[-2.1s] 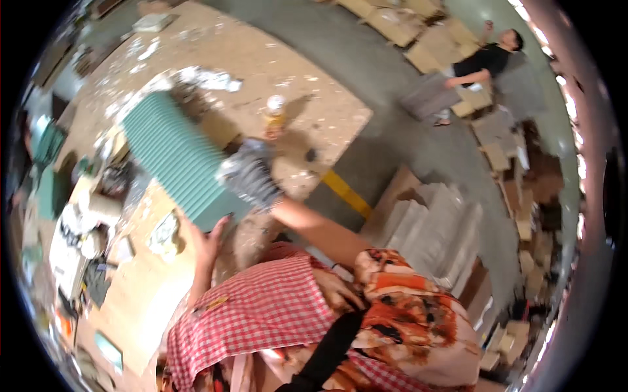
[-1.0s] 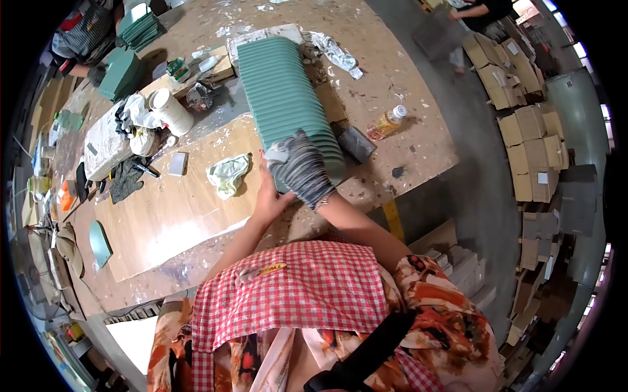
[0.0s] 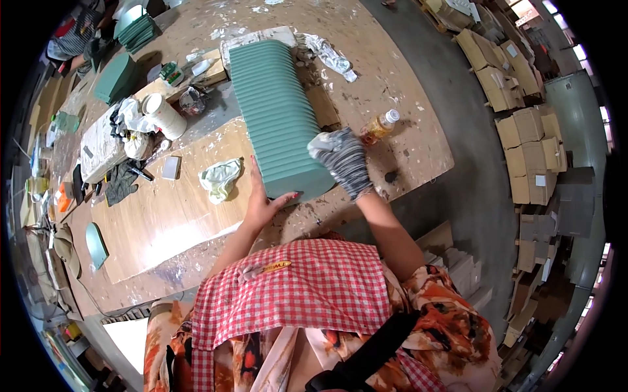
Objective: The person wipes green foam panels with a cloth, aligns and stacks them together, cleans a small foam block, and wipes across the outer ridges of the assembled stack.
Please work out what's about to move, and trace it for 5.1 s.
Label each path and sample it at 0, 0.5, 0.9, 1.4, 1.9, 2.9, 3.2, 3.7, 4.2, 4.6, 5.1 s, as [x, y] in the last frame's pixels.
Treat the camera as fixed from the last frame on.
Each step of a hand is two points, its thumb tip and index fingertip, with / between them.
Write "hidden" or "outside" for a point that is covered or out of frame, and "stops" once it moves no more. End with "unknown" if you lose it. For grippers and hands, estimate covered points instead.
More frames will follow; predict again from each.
small grey foam block: [318, 144] [258, 161] [325, 143] [301, 142] [267, 152] [267, 145] [255, 150] [327, 135] [273, 137] [256, 143] [324, 127]
left hand: [291, 197]/[255, 160] [286, 200]/[271, 170] [290, 197]/[257, 160] [292, 197]/[257, 158] [292, 197]/[267, 165] [295, 192]/[262, 158] [289, 196]/[262, 164] [291, 194]/[253, 159] [294, 193]/[259, 157] stops
right hand: [311, 151]/[317, 145] [255, 169]/[259, 150] [321, 146]/[326, 150] [295, 149]/[298, 141] [265, 160]/[271, 146] [262, 152]/[267, 138] [253, 159]/[257, 142] [318, 141]/[325, 135] [269, 145]/[275, 132] [253, 152]/[257, 135] [318, 131]/[324, 132]

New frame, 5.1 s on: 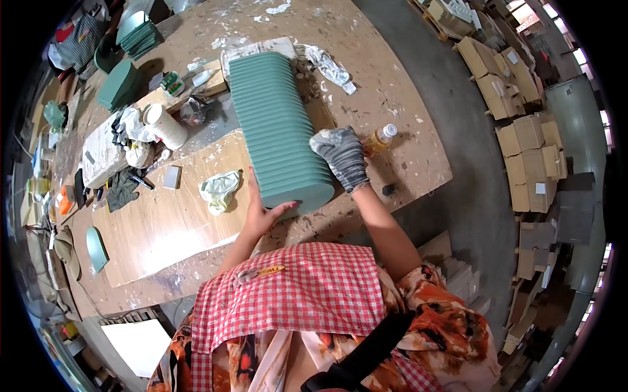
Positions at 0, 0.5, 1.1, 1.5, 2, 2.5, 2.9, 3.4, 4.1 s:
small grey foam block: [321, 139] [330, 140] [240, 154] [308, 137] [285, 134] [277, 136] [323, 126] [233, 148] [319, 123]
right hand: [315, 143]/[321, 144] [322, 144]/[328, 147] [239, 164]/[244, 143] [301, 141]/[306, 143] [280, 138]/[288, 130] [269, 145]/[274, 136] [308, 135]/[313, 134] [233, 154]/[239, 139] [310, 129]/[315, 125]

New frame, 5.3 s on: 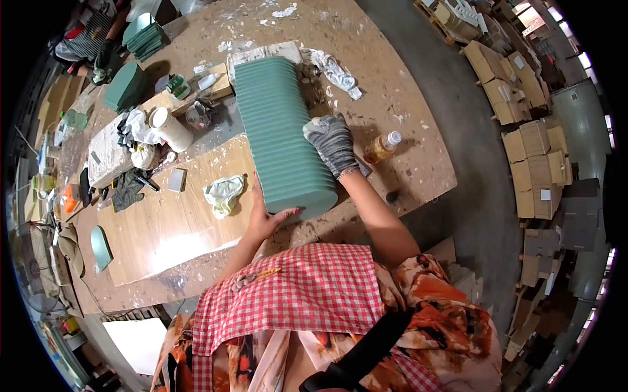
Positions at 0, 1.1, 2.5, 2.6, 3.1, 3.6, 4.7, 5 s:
small grey foam block: [312, 127] [314, 122] [269, 127] [276, 129] [242, 141] [309, 121] [338, 139] [338, 139]
crumpled white-green cloth: [225, 194] [225, 194] [225, 194] [225, 194] [225, 194] [225, 194] [224, 192] [243, 166]
left hand: [290, 213]/[257, 176] [294, 212]/[259, 175] [307, 221]/[263, 181] [302, 224]/[259, 184] [302, 222]/[259, 181] [298, 222]/[256, 183] [219, 204]/[217, 197] [232, 188]/[231, 177]
right hand: [309, 133]/[313, 129] [307, 129]/[312, 123] [276, 135]/[274, 123] [275, 138]/[275, 122] [244, 142]/[242, 134] [304, 128]/[304, 122] [268, 173]/[261, 155] [337, 140]/[339, 115]

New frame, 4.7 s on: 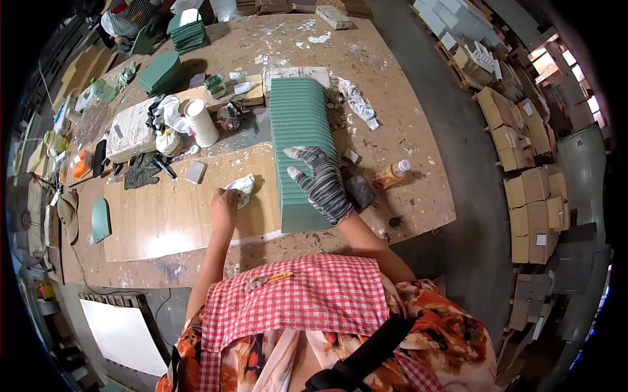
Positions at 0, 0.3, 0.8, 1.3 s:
crumpled white-green cloth: [240, 189] [269, 164] [303, 175] [298, 155]
left hand: [235, 198]/[234, 192] [257, 179]/[257, 170] [300, 218]/[270, 177] [309, 217]/[278, 174]
right hand: [292, 170]/[289, 154] [353, 151]/[356, 132] [311, 184]/[305, 173] [305, 162]/[303, 155]

